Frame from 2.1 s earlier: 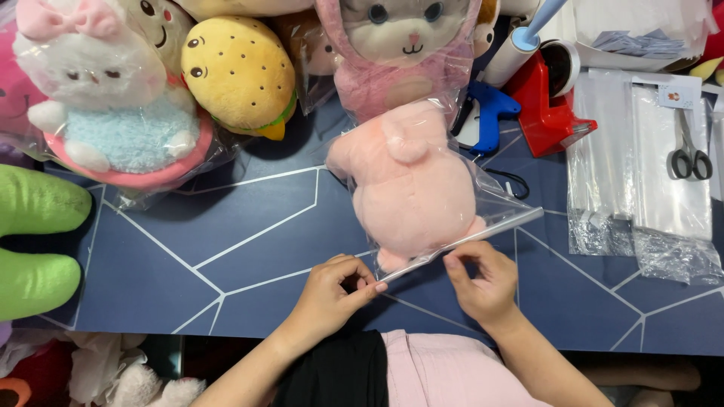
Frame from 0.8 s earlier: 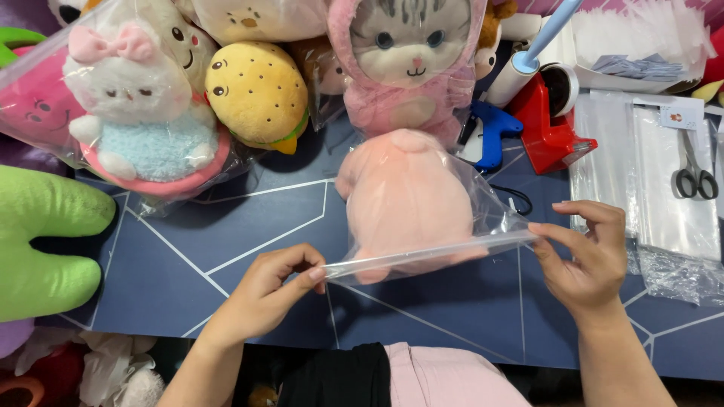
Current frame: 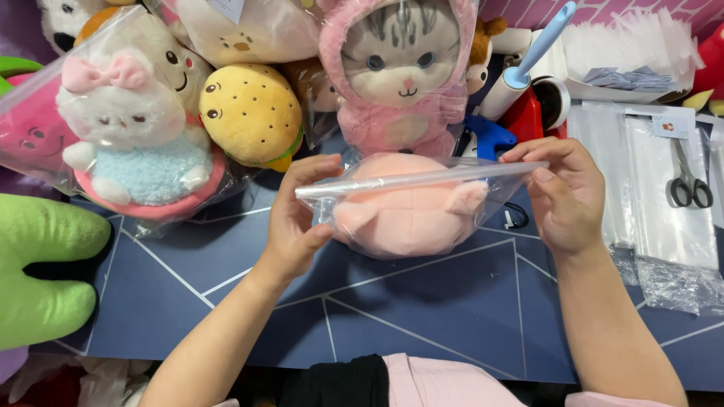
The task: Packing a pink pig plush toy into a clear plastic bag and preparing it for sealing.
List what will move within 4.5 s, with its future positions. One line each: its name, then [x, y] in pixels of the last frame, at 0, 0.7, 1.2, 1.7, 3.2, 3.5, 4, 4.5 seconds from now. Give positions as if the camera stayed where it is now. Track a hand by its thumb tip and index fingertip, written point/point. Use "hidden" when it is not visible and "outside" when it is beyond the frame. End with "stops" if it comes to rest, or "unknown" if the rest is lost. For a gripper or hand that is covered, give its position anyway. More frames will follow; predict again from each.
pink pig plush in clear zip bag: [409, 206] [416, 214] [415, 212] [412, 220] [399, 181] [400, 194] [402, 184] [405, 189]
left hand: [328, 229]/[333, 167] [362, 225]/[370, 199] [361, 219]/[358, 203] [317, 285]/[304, 170] [372, 259]/[352, 202] [370, 269]/[347, 198] [316, 128]/[320, 110] [315, 125]/[325, 121]
right hand: [535, 170]/[530, 160] [519, 194]/[520, 183] [522, 178]/[518, 173] [532, 220]/[504, 161] [446, 257]/[459, 193] [441, 265]/[450, 198] [504, 120]/[504, 97] [497, 117]/[490, 96]

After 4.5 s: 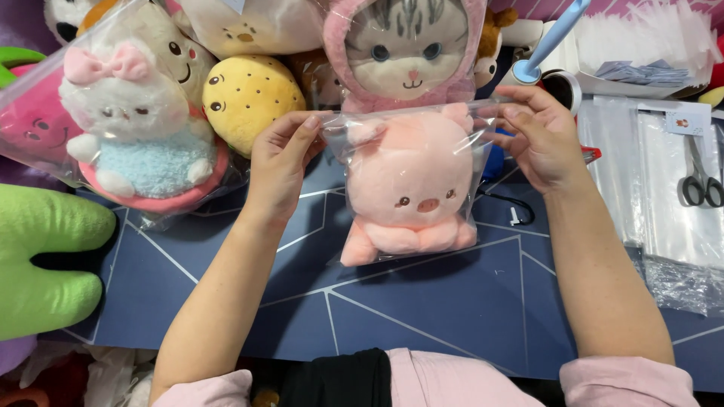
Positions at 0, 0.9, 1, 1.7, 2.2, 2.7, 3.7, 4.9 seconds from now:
pink pig plush in clear zip bag: [409, 183] [408, 185] [407, 185] [415, 212] [415, 213] [415, 211] [397, 205] [188, 38]
left hand: [319, 117]/[330, 113] [303, 134]/[306, 115] [301, 143]/[309, 118] [320, 197]/[318, 191] [315, 194]/[310, 200] [307, 189]/[299, 200] [346, 243]/[334, 219] [188, 96]/[88, 42]
right hand: [506, 110]/[499, 88] [526, 113]/[529, 115] [525, 122]/[527, 113] [556, 192]/[534, 158] [545, 172]/[537, 170] [551, 164]/[542, 169] [435, 239]/[436, 220] [244, 68]/[249, 20]

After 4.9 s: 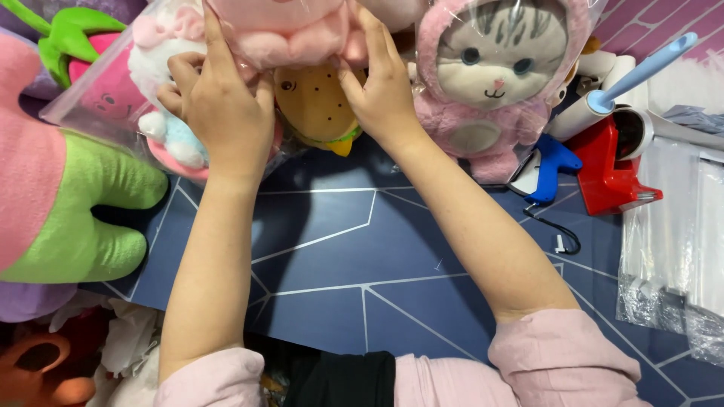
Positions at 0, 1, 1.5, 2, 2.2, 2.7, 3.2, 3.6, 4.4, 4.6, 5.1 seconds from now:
pink pig plush in clear zip bag: [290, 18] [277, 30] [303, 20] [290, 29] [293, 23] [292, 16] outside outside outside outside outside
bagged white bunny plush with pink bow: [176, 88] [176, 88] [176, 88] [209, 105] [212, 105] [208, 110] [226, 103] [226, 99] [212, 104] [214, 103] [198, 100]
left hand: [270, 74]/[201, 7] [285, 107]/[193, 37] [264, 61]/outside [217, 58]/[115, 16] [215, 74]/[136, 30] [218, 112]/[150, 72] [240, 141]/[183, 65] [203, 115]/[184, 49] [224, 119]/[181, 77] [245, 123]/[206, 81] [290, 117]/[266, 61]
right hand: [335, 55]/[353, 9] [310, 77]/[351, 20] [320, 71]/[365, 26] [324, 69]/[355, 31] [330, 65]/[363, 28] [341, 72]/[363, 26] [306, 62]/[335, 22] [294, 71]/[319, 21] [313, 71]/[331, 27] [324, 69]/[340, 28] [350, 96]/[359, 67]

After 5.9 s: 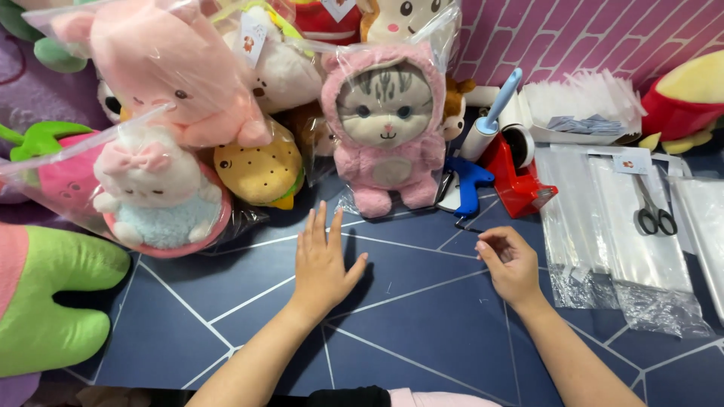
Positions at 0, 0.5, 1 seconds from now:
left hand: [366, 258]/[340, 211] [368, 255]/[334, 219] [367, 274]/[339, 233]
right hand: [480, 242]/[480, 236] [464, 247]/[465, 246] [414, 283]/[421, 247]

